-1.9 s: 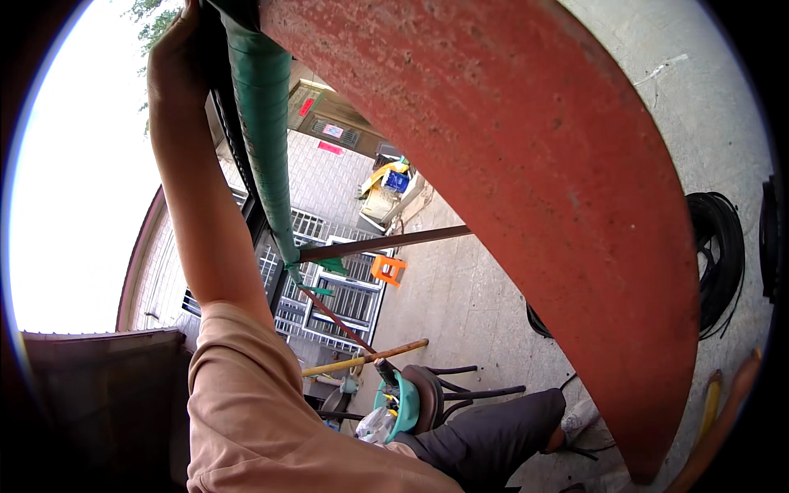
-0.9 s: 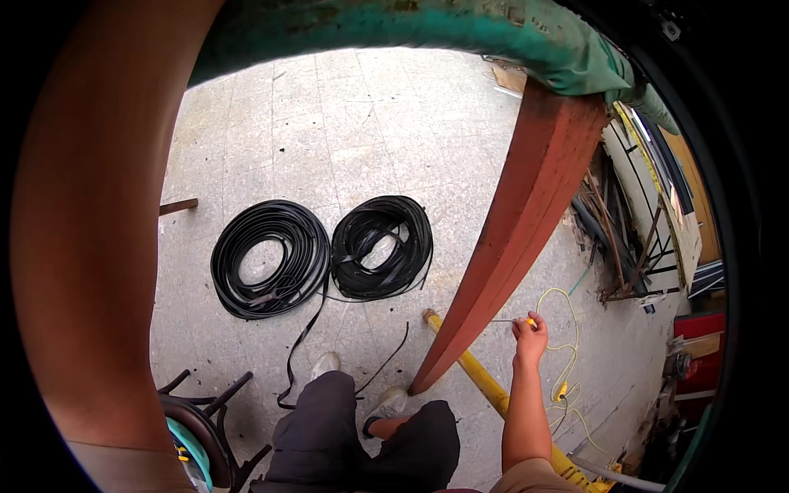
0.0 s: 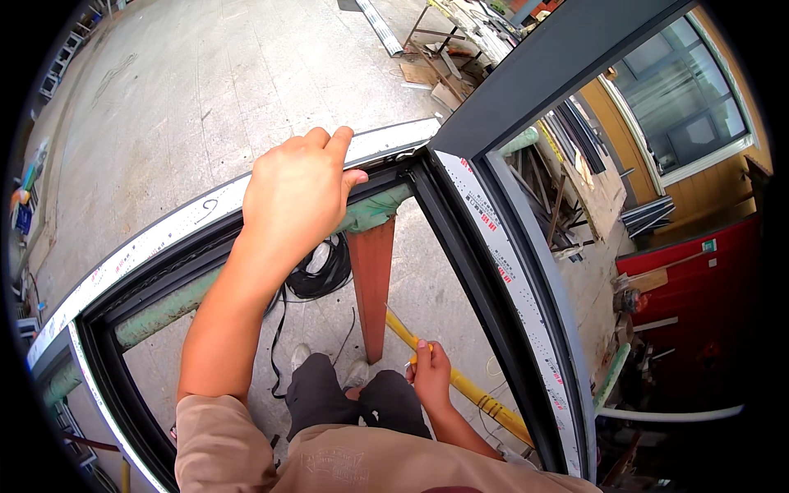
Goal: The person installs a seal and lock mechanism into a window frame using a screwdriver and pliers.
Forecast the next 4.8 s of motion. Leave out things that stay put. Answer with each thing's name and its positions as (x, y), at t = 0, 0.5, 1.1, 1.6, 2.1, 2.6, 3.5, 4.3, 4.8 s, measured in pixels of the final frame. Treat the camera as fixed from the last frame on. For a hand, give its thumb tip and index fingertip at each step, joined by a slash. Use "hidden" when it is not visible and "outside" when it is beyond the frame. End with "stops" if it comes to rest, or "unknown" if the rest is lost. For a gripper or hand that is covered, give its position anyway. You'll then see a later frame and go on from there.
yellow T-handle hex screwdriver: (413, 339) (420, 284) (412, 263) (407, 255) (407, 254) (406, 252) (390, 235) (397, 259) (405, 258)
left hand: (357, 178)/(342, 138) (345, 175)/(339, 134) (347, 193)/(323, 164) (348, 184)/(322, 164) (348, 183)/(324, 164) (345, 184)/(324, 164) (345, 187)/(326, 165) (347, 185)/(327, 164) (352, 188)/(331, 167)
right hand: (421, 343)/(415, 353) (430, 298)/(421, 308) (422, 274)/(410, 277) (414, 264)/(403, 263) (417, 260)/(402, 266) (420, 257)/(402, 264) (402, 244)/(385, 260) (376, 262)/(378, 268) (383, 262)/(381, 271)

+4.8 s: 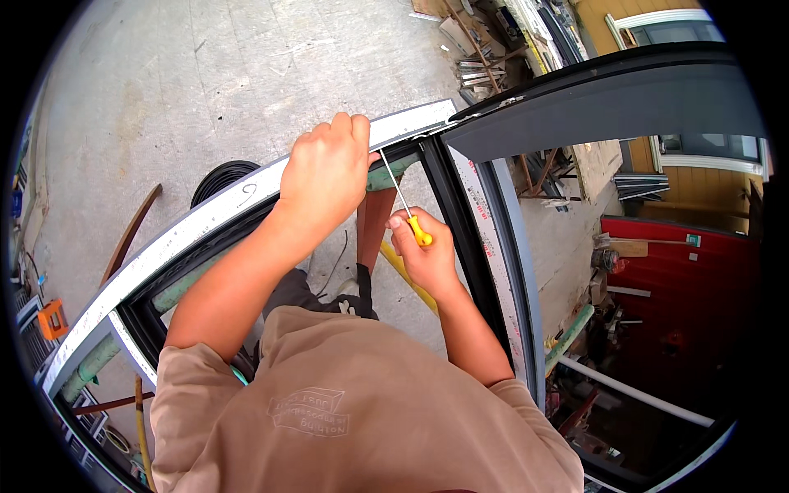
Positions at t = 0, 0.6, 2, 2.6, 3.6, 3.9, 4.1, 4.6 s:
yellow T-handle hex screwdriver: (411, 218) (410, 233) (465, 374) (472, 410) (536, 436) (566, 382) (562, 370) (538, 369)
dark gray hinged window sash: (512, 185) (512, 185) (512, 185) (512, 185) (512, 185) (512, 185) (574, 243) (572, 246)
left hand: (370, 157)/(353, 141) (368, 160)/(355, 140) (466, 376)/(467, 377) (472, 423)/(467, 403) (537, 439)/(530, 430) (546, 390)/(560, 379) (523, 385)/(544, 369) (530, 374)/(538, 368)
right hand: (392, 221)/(390, 227) (394, 236)/(385, 247) (457, 379)/(452, 386) (459, 419)/(465, 413) (500, 446)/(506, 453) (507, 430)/(513, 434) stops

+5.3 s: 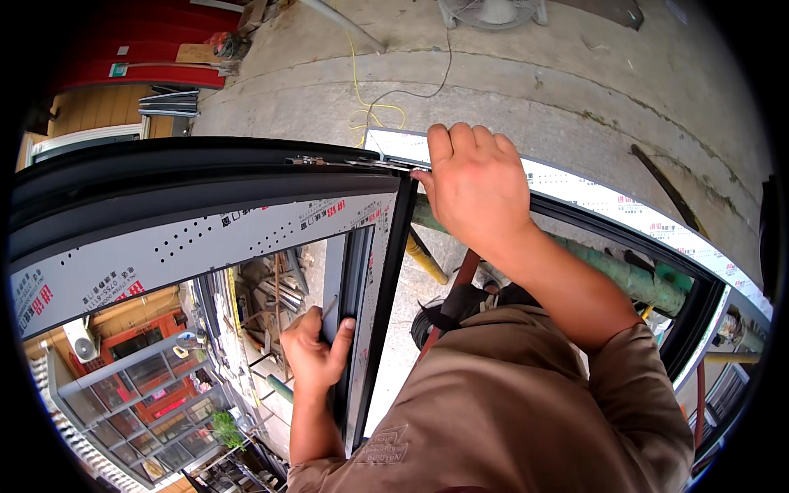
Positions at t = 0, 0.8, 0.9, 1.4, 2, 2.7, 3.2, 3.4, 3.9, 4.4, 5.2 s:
yellow T-handle hex screwdriver: (327, 311) (325, 298) (326, 299) (295, 304) (284, 319) (300, 348) (317, 375) (463, 343) (482, 310) (473, 278) (470, 257)
dark gray hinged window sash: (259, 302) (254, 296) (254, 300) (259, 300) (251, 326) (240, 323) (345, 317) stops
left hand: (341, 321)/(324, 330) (346, 311)/(321, 330) (345, 312)/(321, 330) (337, 320)/(320, 330) (329, 336)/(319, 324) (329, 326)/(318, 326) (338, 361)/(329, 344) (470, 355)/(473, 315) (484, 301)/(490, 266) (483, 290)/(481, 247) (480, 268)/(477, 244)
right hand: (425, 176)/(445, 152) (444, 177)/(465, 154) (445, 178)/(466, 155) (444, 183)/(465, 158) (460, 174)/(465, 166) (460, 169)/(463, 162) (447, 171)/(468, 156) (448, 165)/(472, 146) (417, 164)/(434, 122) (413, 155)/(434, 117) (412, 146)/(404, 118)

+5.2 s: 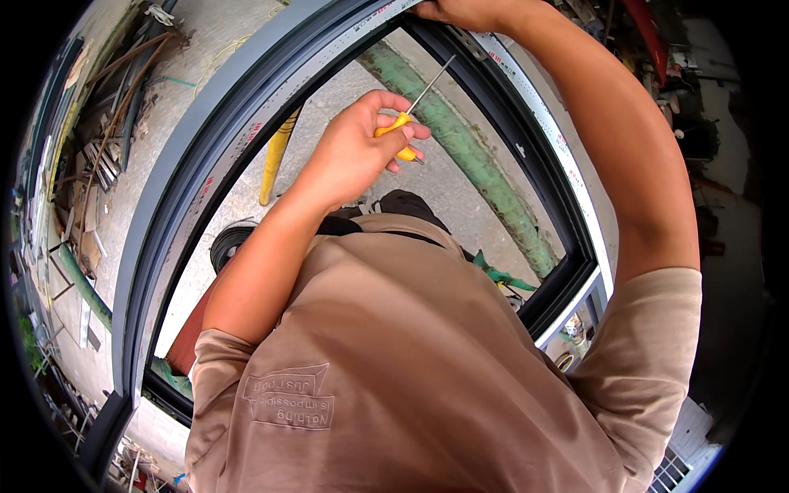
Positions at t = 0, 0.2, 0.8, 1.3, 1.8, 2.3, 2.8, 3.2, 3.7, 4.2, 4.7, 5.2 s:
yellow T-handle hex screwdriver: (404, 117) (405, 108) (407, 90) (409, 89) (422, 77) (414, 82) (403, 89) (421, 81) (408, 92) (401, 87) (397, 90) (393, 93)
left hand: (415, 129)/(414, 111) (414, 115)/(412, 104) (412, 90)/(416, 87) (380, 74)/(428, 82) (397, 78)/(429, 83) (409, 79)/(423, 101) (401, 75)/(402, 85) (433, 137)/(414, 76) (421, 114)/(405, 82) (360, 62)/(410, 90) (357, 65)/(410, 92) (350, 67)/(405, 98)
right hand: (421, 5)/outside (421, 4)/outside (423, 9)/(449, 2) (422, 9)/(443, 2) (421, 11)/(442, 2) (420, 10)/(441, 2) (418, 10)/outside (418, 13)/(440, 3) (415, 11)/(436, 5) stops

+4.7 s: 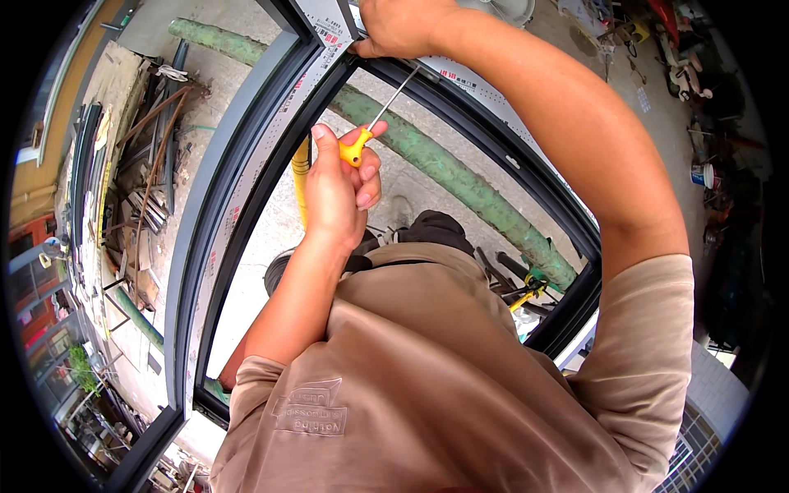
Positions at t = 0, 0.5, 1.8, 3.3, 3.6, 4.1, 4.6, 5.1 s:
yellow T-handle hex screwdriver: (365, 134) (364, 136) (349, 140) (352, 133) (370, 127) (383, 104) (387, 97) (393, 97)
dark gray hinged window sash: (219, 191) (219, 191) (219, 191) (219, 191) (219, 191) (219, 191) (125, 121) (123, 125)
left hand: (318, 125)/(382, 131) (317, 124)/(380, 137) (312, 128)/(341, 145) (339, 153)/(351, 144) (364, 161)/(368, 146) (274, 125)/(221, 64) (261, 134)/(216, 88) (265, 135)/(222, 88)
right hand: (365, 45)/(388, 29) (362, 51)/(388, 35) (401, 118)/(409, 120) (361, 152)/(375, 141) (379, 140)/(379, 140) (387, 120)/(386, 126) (388, 108)/(387, 119) (404, 99)/(373, 115)

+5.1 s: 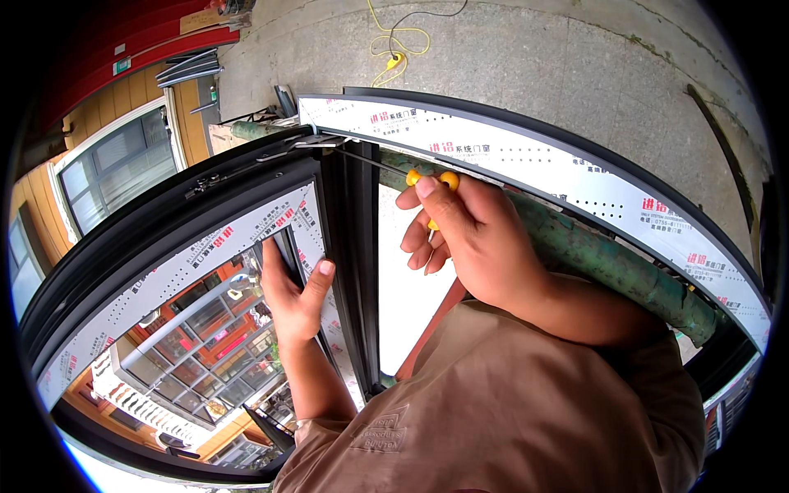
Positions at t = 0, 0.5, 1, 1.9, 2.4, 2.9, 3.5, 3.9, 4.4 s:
yellow T-handle hex screwdriver: (414, 177) (411, 176) (405, 181) (402, 173) (397, 174) (390, 172) (412, 221) (424, 250) (417, 334)
dark gray hinged window sash: (228, 296) (232, 296) (232, 295) (222, 274) (220, 268) (214, 272) (219, 282) (227, 295) (254, 372)
left hand: (328, 258)/(282, 221) (327, 257)/(287, 220) (329, 258)/(280, 220) (328, 243)/(290, 208) (325, 240)/(285, 204) (319, 240)/(279, 207) (321, 248)/(285, 210) (333, 249)/(291, 209) (337, 380)/(311, 374)
right hand: (421, 185)/(406, 207) (403, 188)/(405, 211) (411, 199)/(432, 186) (446, 191)/(451, 190) (441, 195)/(448, 188) (432, 195)/(438, 192) (427, 238)/(451, 234) (425, 264)/(459, 255) (417, 348)/(435, 334)

